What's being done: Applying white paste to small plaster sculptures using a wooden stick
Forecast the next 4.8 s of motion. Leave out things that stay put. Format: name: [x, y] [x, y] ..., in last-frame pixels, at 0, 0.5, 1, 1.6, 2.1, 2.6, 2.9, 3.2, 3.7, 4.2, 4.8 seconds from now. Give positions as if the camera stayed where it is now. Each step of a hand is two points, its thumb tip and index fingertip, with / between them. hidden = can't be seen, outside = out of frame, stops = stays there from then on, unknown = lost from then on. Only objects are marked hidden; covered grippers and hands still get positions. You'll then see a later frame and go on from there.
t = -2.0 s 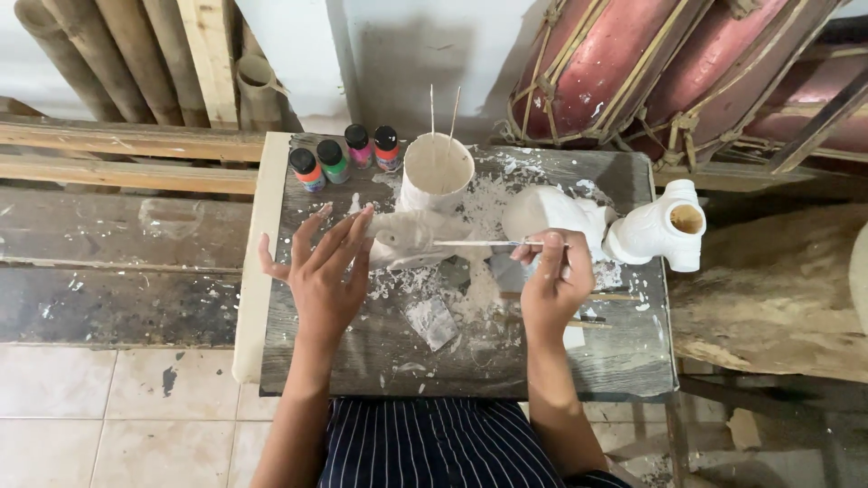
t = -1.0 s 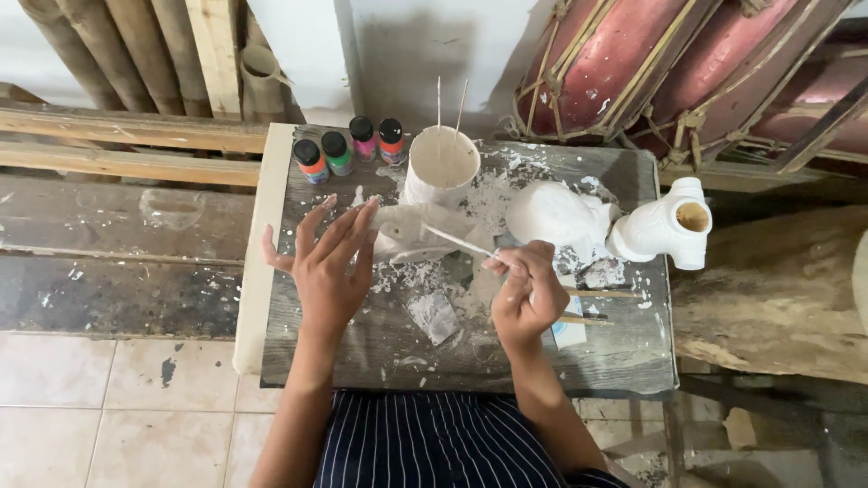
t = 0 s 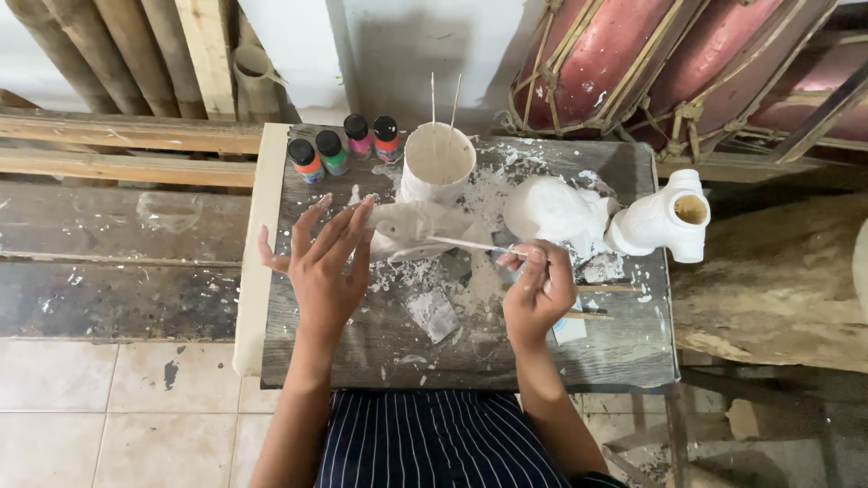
paste-coated wooden stick: [483, 247] [481, 246] [494, 243] [495, 228] [512, 225] [496, 231] [508, 237] [485, 244] [495, 249] [486, 262] [481, 268]
right hand: [537, 249]/[515, 250] [540, 247]/[515, 248] [545, 240]/[522, 247] [548, 213]/[525, 223] [567, 213]/[542, 222] [554, 218]/[529, 225] [560, 229]/[536, 236] [535, 234]/[517, 239] [548, 244]/[525, 249] [534, 263]/[513, 269] [526, 269]/[506, 272]

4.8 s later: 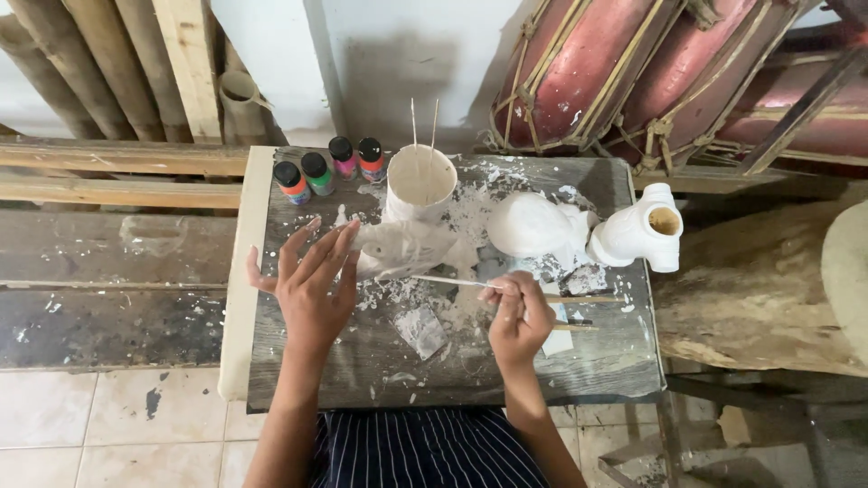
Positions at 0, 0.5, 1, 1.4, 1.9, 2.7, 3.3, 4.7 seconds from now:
paste-coated wooden stick: [465, 282] [461, 279] [462, 282] [445, 276] [458, 279] [463, 276] [459, 259] [482, 248]
right hand: [509, 282]/[489, 285] [504, 278]/[487, 286] [508, 280]/[488, 284] [495, 276]/[477, 279] [499, 282]/[484, 284] [504, 276]/[487, 282] [512, 247]/[490, 256] [537, 236]/[515, 246]

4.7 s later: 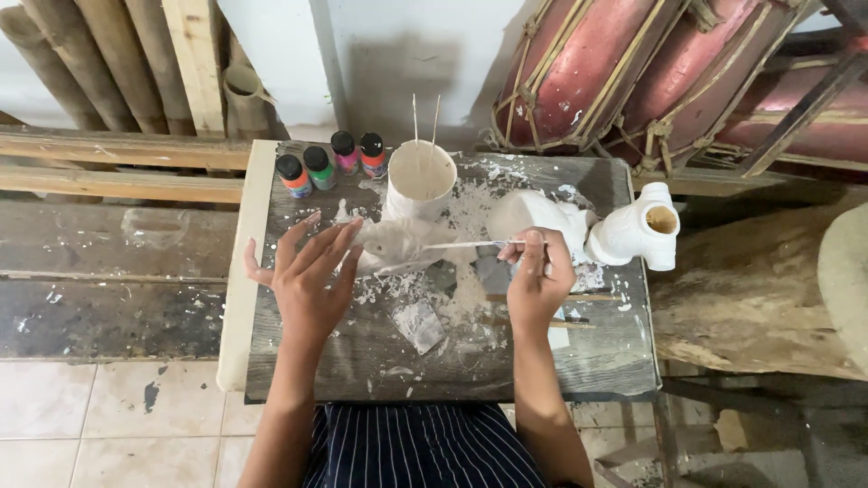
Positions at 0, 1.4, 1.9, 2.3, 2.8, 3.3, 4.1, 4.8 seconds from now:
white plaster elephant sculpture: [395, 244] [384, 258] [321, 271] [299, 230] [279, 254] [281, 252] [280, 248] [309, 263]
paste-coated wooden stick: [480, 244] [487, 251] [481, 244] [475, 223] [438, 186] stops
left hand: [356, 243]/[360, 227] [364, 261]/[361, 244] [316, 267]/[307, 241] [287, 224]/[259, 218] [251, 271]/[223, 274] [240, 273]/[223, 273] [231, 277]/[221, 274] [245, 284]/[241, 291]
right hand: [534, 232]/[512, 242] [553, 251]/[527, 258] [552, 242]/[526, 250] [541, 226]/[517, 231] [475, 203]/[480, 180] [362, 250]/[342, 222] [353, 237]/[335, 198] [380, 249]/[369, 213]

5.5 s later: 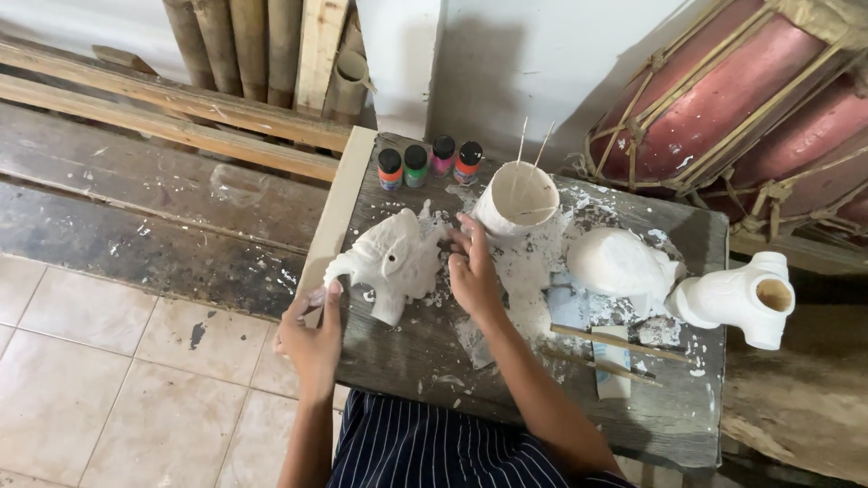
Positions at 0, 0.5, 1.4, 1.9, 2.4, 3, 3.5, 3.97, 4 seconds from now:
white plaster elephant sculpture: [391, 260] [401, 256] [408, 255] stops
left hand: [337, 282]/[330, 292] [364, 300]/[357, 307] [342, 293]/[339, 294] [470, 299]/[471, 278] [539, 339]/[539, 303] [589, 335]/[584, 278] [628, 308]/[613, 216] [626, 293]/[594, 199] [625, 290]/[590, 197]
right hand: [457, 258]/[458, 214] [448, 233]/[446, 189] [466, 291]/[457, 243] [508, 327]/[500, 284] [580, 342]/[587, 298] [632, 322]/[679, 298] [625, 306]/[672, 268] [623, 294]/[664, 260] [622, 291]/[662, 259]

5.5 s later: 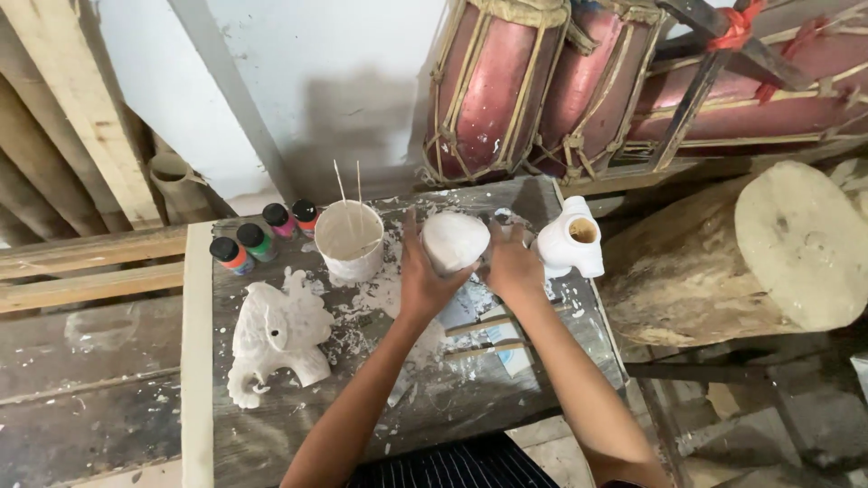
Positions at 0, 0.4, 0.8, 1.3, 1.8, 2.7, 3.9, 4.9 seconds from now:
small plaster sculpture with pointed edges: [507, 239] [496, 249] [506, 291] [548, 328] [551, 331] [505, 306] [396, 320] [370, 334]
rounded white plaster sculpture: [454, 240] [457, 238] [452, 237] [498, 238] stops
left hand: [478, 268]/[406, 204] [475, 269]/[411, 205] [472, 263]/[407, 205] [517, 268]/[468, 204] [520, 275]/[460, 206] [442, 300]/[425, 258] [362, 318]/[382, 295] [361, 315]/[365, 297]
right hand: [483, 269]/[494, 224] [473, 270]/[503, 226] [489, 310]/[521, 254] [533, 347]/[574, 298] [537, 351]/[581, 305] [516, 338]/[522, 273] [414, 322]/[413, 288] [477, 345]/[476, 325]

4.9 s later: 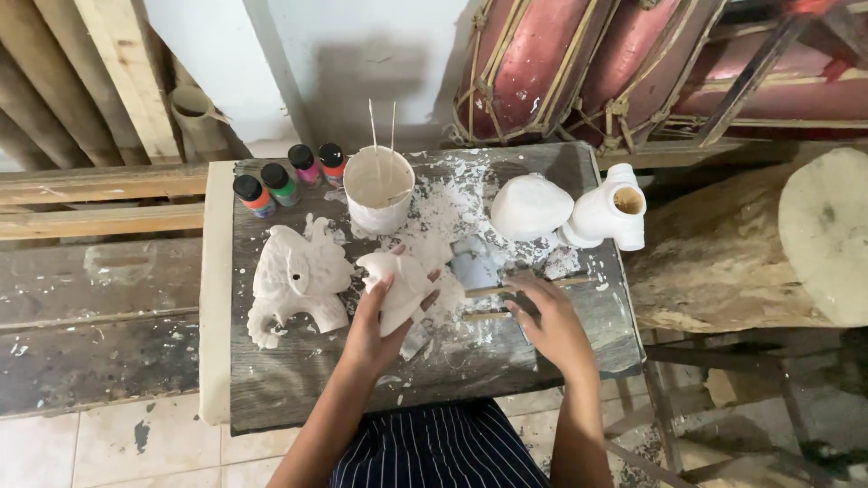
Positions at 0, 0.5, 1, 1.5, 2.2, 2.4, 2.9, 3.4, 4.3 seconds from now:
paste-coated wooden stick: [399, 194] [399, 194] [399, 194] [395, 184] [363, 168] [369, 173] [471, 231] [469, 259] [472, 267]
small plaster sculpture with pointed edges: [396, 285] [366, 288] [415, 294] [418, 280] stops
left hand: [392, 264]/[393, 247] [367, 267]/[359, 251] [398, 276]/[419, 261] [382, 256]/[432, 254] [372, 254]/[424, 239] [370, 256]/[411, 249] [360, 250]/[417, 242] stops
right hand: [505, 305]/[506, 286] [505, 308]/[511, 298] [455, 257]/[449, 243] [403, 182]/[416, 191] [356, 169]/[354, 167] [367, 171]/[364, 169] [541, 214]/[517, 219] [518, 249]/[497, 261] [525, 253]/[502, 264]

